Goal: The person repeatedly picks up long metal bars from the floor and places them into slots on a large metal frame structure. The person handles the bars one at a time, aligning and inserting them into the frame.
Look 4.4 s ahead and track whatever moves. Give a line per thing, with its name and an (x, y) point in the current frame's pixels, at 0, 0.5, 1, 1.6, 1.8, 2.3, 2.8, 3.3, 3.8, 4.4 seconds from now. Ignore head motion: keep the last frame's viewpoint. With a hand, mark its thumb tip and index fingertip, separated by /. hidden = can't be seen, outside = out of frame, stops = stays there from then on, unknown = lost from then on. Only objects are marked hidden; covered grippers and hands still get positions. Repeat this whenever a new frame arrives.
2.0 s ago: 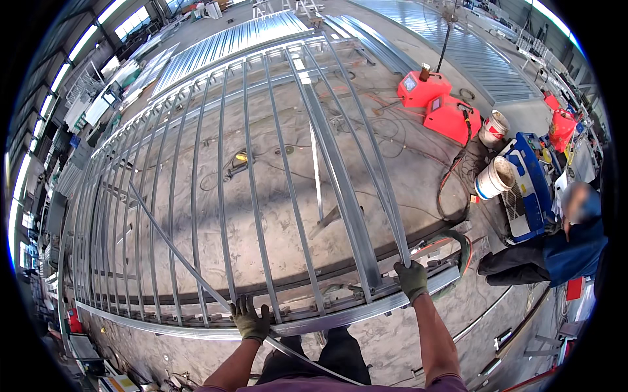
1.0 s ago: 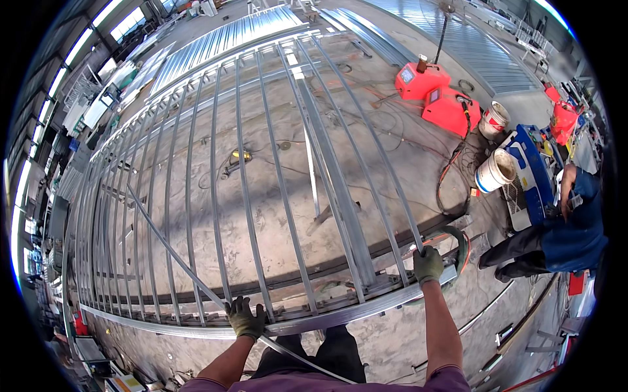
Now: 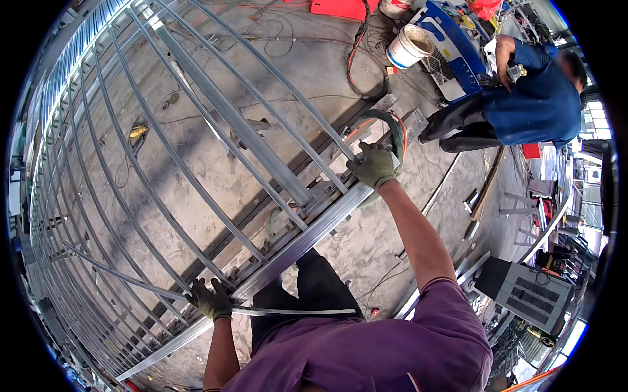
long thin metal bar: (280, 76) (295, 92) stops
right hand: (354, 163)/(363, 147) (368, 146)/(367, 137) (380, 151)/(377, 144) stops

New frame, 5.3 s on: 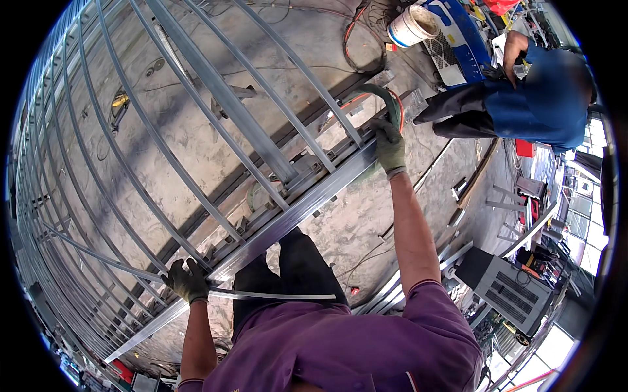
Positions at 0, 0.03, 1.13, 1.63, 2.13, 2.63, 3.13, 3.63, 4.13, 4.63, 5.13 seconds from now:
long thin metal bar: (157, 278) (157, 278) (154, 278) (153, 276) (149, 276) (143, 274) (134, 253) (133, 243) stops
left hand: (189, 262)/(183, 262) (189, 262)/(183, 262) (191, 262)/(183, 262) (190, 259)/(183, 261) (188, 258)/(181, 258) (185, 262)/(180, 257) (186, 285)/(187, 283) (190, 286)/(193, 284) (189, 291)/(193, 289) (181, 281)/(181, 277) (173, 261)/(167, 253)
right hand: (378, 131)/(373, 124) (379, 131)/(374, 124) (378, 131)/(375, 122) (379, 128)/(377, 120) (341, 250)/(340, 245) (292, 297)/(297, 278) (292, 286)/(296, 271) (297, 281)/(302, 268) (299, 277)/(305, 266) (297, 278)/(302, 268) (295, 280)/(299, 270)

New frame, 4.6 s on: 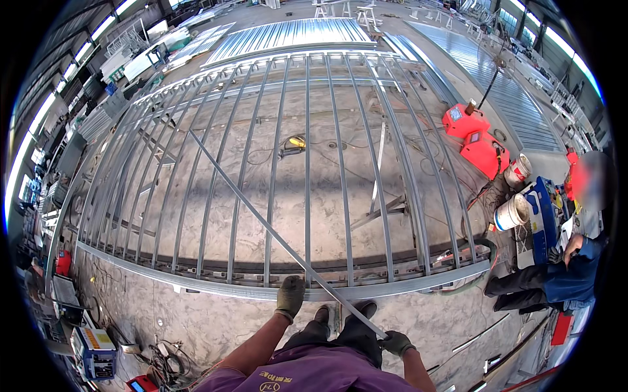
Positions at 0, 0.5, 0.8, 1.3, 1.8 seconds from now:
left hand: (303, 281)/(301, 280) (329, 260)/(321, 254) (355, 237)/(339, 233) (350, 237)/(342, 238) (352, 238)/(346, 240)

